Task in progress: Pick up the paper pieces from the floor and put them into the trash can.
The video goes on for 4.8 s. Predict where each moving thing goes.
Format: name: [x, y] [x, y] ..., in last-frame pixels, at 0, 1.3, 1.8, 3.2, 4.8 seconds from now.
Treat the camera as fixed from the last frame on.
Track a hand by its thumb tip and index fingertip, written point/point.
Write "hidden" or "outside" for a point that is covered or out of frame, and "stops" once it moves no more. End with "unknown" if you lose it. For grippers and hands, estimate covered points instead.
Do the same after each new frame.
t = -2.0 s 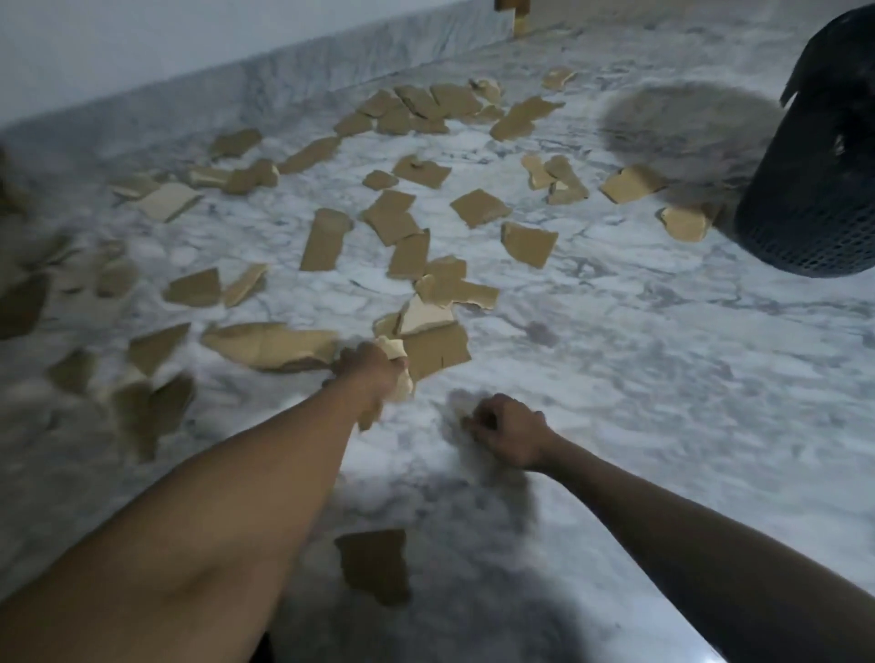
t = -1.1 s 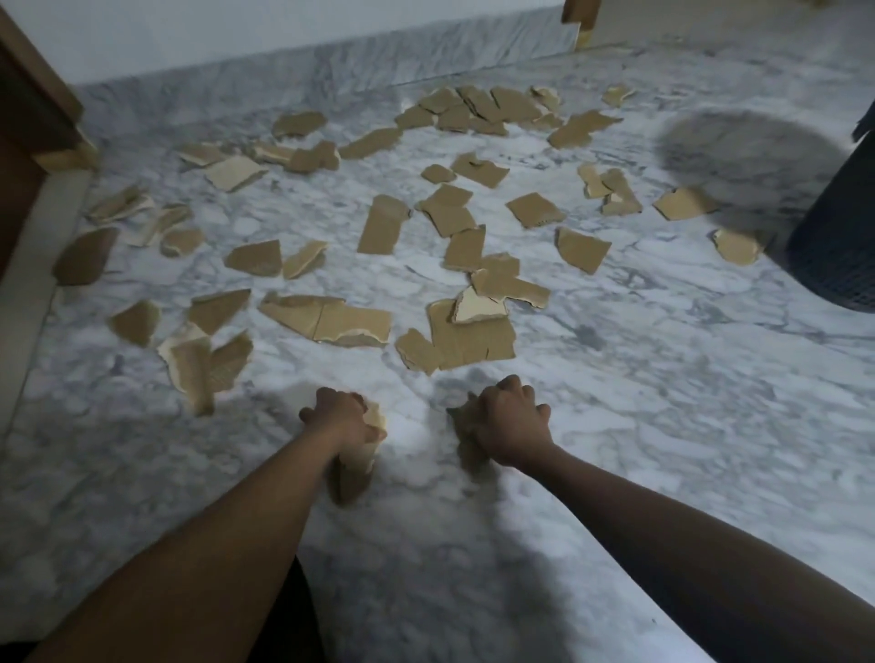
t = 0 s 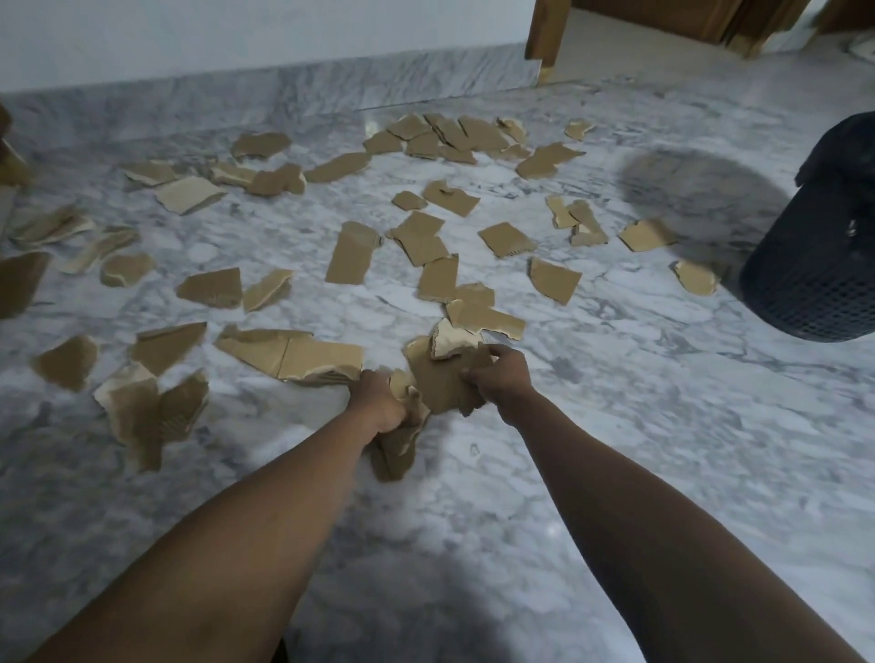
bunch of brown and cream cardboard scraps: [399, 424] [482, 412] [480, 408] [507, 399] [576, 283]
bunch of brown cardboard scraps: [472, 380] [583, 438] [500, 518] [552, 450] outside
left hand: [414, 411]/[388, 383] [497, 415]/[465, 394] [492, 409]/[468, 398] [522, 405]/[519, 392] [575, 300]/[564, 285]
right hand: [464, 372]/[472, 359] [583, 439]/[583, 457] [518, 505]/[514, 502] [555, 465]/[556, 451] [748, 259]/[774, 259]

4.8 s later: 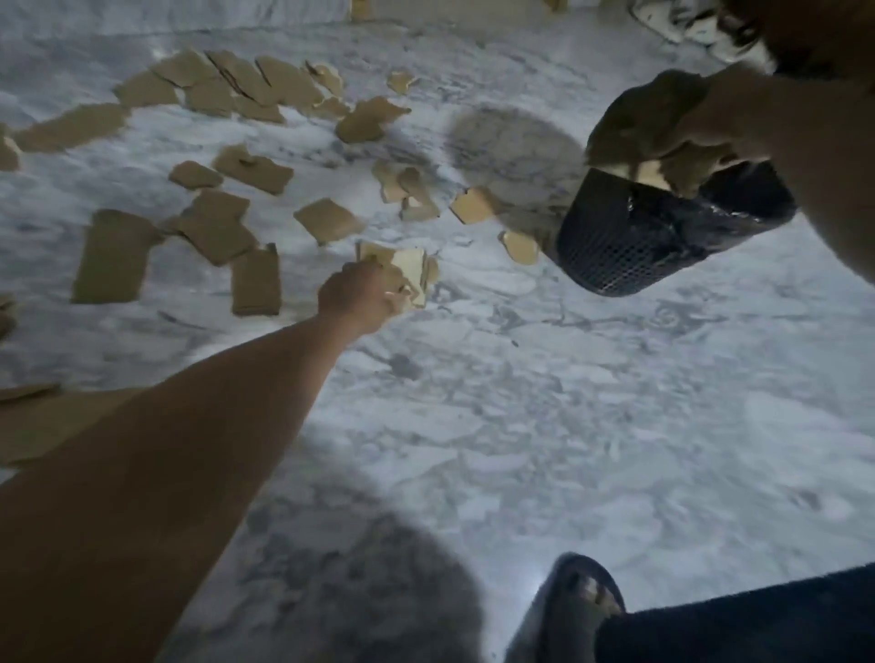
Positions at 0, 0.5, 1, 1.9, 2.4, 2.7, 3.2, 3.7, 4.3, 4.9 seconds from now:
black mesh trash can with liner: [656, 226] [656, 226] [665, 201] outside outside outside outside stops
bunch of brown and cream cardboard scraps: [403, 273] [685, 60] [619, 171] outside outside outside outside stops
bunch of brown cardboard scraps: [654, 134] [747, 123] [691, 194] hidden hidden hidden hidden hidden hidden hidden
bunch of large brown cardboard pieces: [55, 421] [55, 421] [55, 421] [55, 421] [55, 421] [55, 421] [55, 421] outside outside [3, 488]
left hand: [399, 297]/[388, 279] [748, 62]/[699, 62] [640, 169]/[617, 162] outside unknown
right hand: [551, 242]/[573, 238] [746, 139]/[758, 129] [736, 189]/[756, 181] outside outside outside outside outside outside outside/[17, 452]

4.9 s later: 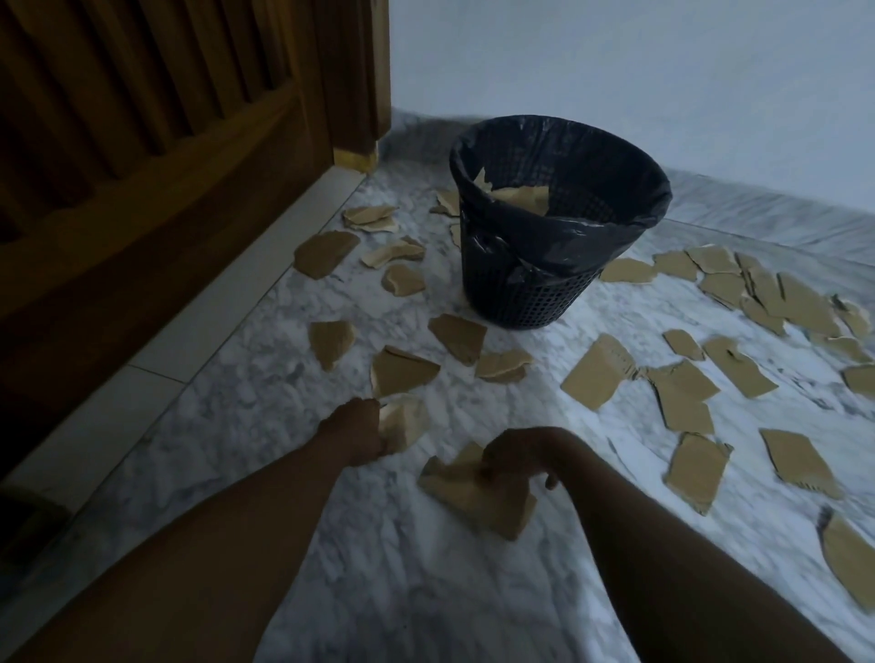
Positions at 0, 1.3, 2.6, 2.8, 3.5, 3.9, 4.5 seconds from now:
bunch of pale torn cardboard pieces: [396, 425] [374, 362] [355, 331] [355, 327] [354, 324] [356, 322] [388, 241]
bunch of large brown cardboard pieces: [479, 492] [463, 390] [407, 316] [406, 317] [404, 296] [405, 302] [409, 314]
left hand: [395, 444]/[378, 406] [374, 368]/[365, 323] [350, 323]/[338, 291] [349, 317]/[342, 276] [345, 315]/[327, 265] [347, 311]/[330, 270] [392, 220]/[374, 204]
right hand: [479, 472]/[490, 470] [478, 392]/[474, 364] [402, 307]/[403, 297] [408, 304]/[404, 294] [399, 296]/[383, 238] [400, 276]/[408, 264] [415, 277]/[416, 278]

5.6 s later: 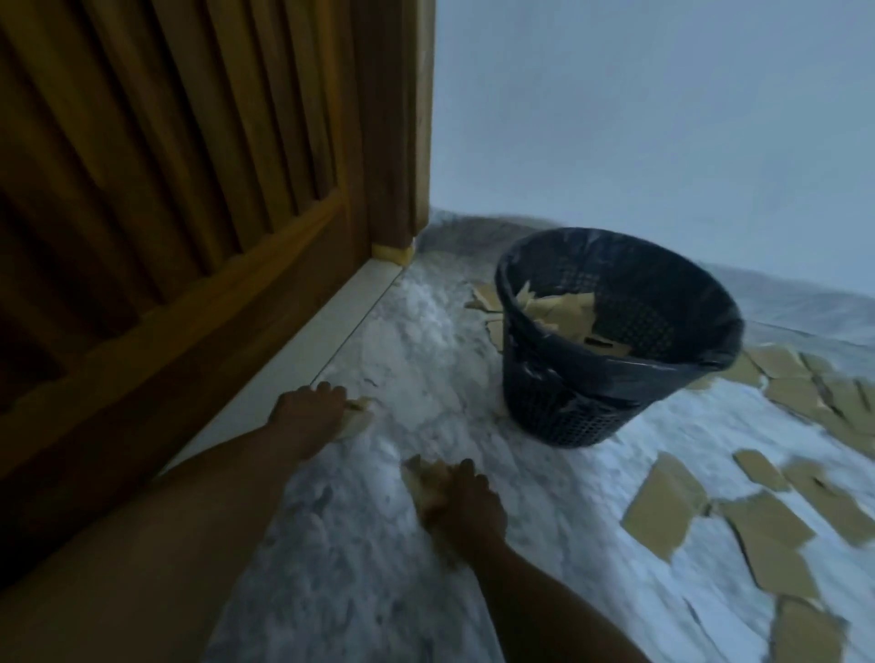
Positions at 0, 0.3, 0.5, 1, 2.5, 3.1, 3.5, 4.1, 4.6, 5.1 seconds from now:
bunch of pale torn cardboard pieces: [350, 416] [400, 306] [473, 233] [547, 315] stops
bunch of large brown cardboard pieces: [432, 499] [444, 391] [567, 251] hidden [594, 310] stops
bunch of long brown cardboard pieces: [664, 504] [664, 504] [664, 504] [664, 504] [678, 506] [815, 578] [808, 587] outside outside outside
stack of brown cardboard scraps: [807, 633] [807, 633] [807, 633] [807, 633] [763, 569] outside outside outside outside outside
left hand: [331, 416]/[334, 396] [395, 332]/[381, 306] [482, 234]/[454, 216] [750, 388]/[745, 313] [720, 528]/[654, 476] [828, 598]/[797, 516] [829, 590]/[792, 529] outside outside outside
right hand: [427, 505]/[459, 468] [465, 418]/[473, 386] [601, 282]/[622, 233] [823, 396]/[820, 416] [760, 588]/[782, 558] outside outside outside outside outside

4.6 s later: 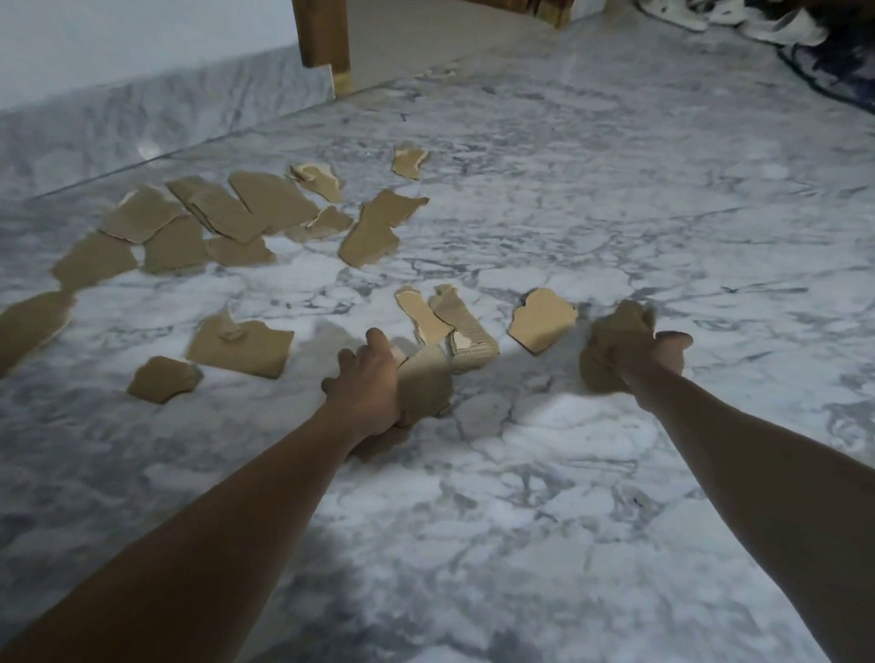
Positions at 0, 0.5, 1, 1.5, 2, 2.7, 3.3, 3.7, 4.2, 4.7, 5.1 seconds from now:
black mesh trash can with liner: outside outside outside outside outside outside outside outside outside [36, 123] [297, 25]
bunch of long brown cardboard pieces: [413, 394] [429, 396] [410, 407] [336, 397] [189, 423] [138, 450] hidden hidden hidden hidden hidden
stack of brown cardboard scraps: [615, 349] [542, 345] [534, 330] [421, 344] [235, 336] [176, 384] hidden hidden hidden hidden hidden
left hand: [408, 415]/[382, 357] [412, 417]/[424, 350] [400, 434]/[386, 366] [331, 414]/[309, 365] [202, 431]/[176, 401] [131, 427]/[105, 417] unknown
right hand: [605, 342]/[648, 342] [535, 337]/[570, 339] [520, 329]/[564, 322] [388, 343]/[426, 331] [233, 350]/[266, 322] [166, 387]/[214, 329] unknown

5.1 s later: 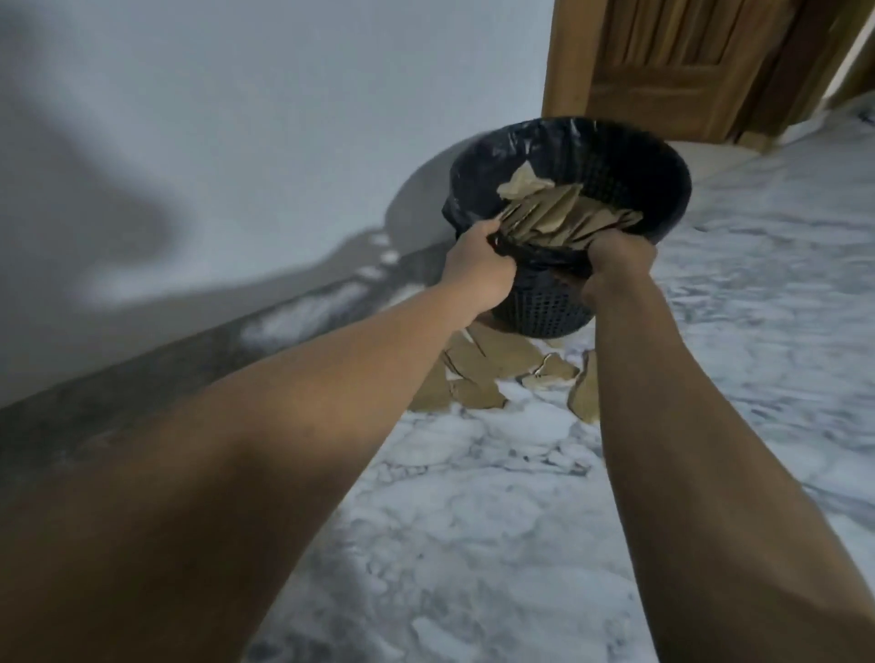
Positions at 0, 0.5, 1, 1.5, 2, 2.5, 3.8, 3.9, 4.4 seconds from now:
black mesh trash can with liner: [563, 221] [805, 256] [846, 297] [827, 294] stops
bunch of jagged brown cardboard scraps: [605, 380] [605, 380] [605, 380] [605, 380] [575, 397] [591, 372] [593, 444] [592, 445] [469, 435]
bunch of corrugated cardboard scraps: [423, 384] [423, 384] [423, 384] [423, 384] [423, 384] [423, 384] [458, 347] [462, 349] [429, 380]
left hand: [507, 258]/[498, 225] [695, 287]/[715, 254] [754, 300]/[785, 244] [564, 383]/[556, 361] [553, 389]/[551, 376] [551, 398]/[549, 372] [497, 381]/[471, 323] [496, 373]/[472, 308] [439, 364]/[411, 359]
right hand: [591, 230]/[603, 231] [850, 287]/outside outside [624, 395]/[640, 400] [571, 416]/[592, 405] [586, 379]/[605, 373] [579, 448]/[612, 403] [581, 447]/[614, 409] [462, 430]/[475, 408]

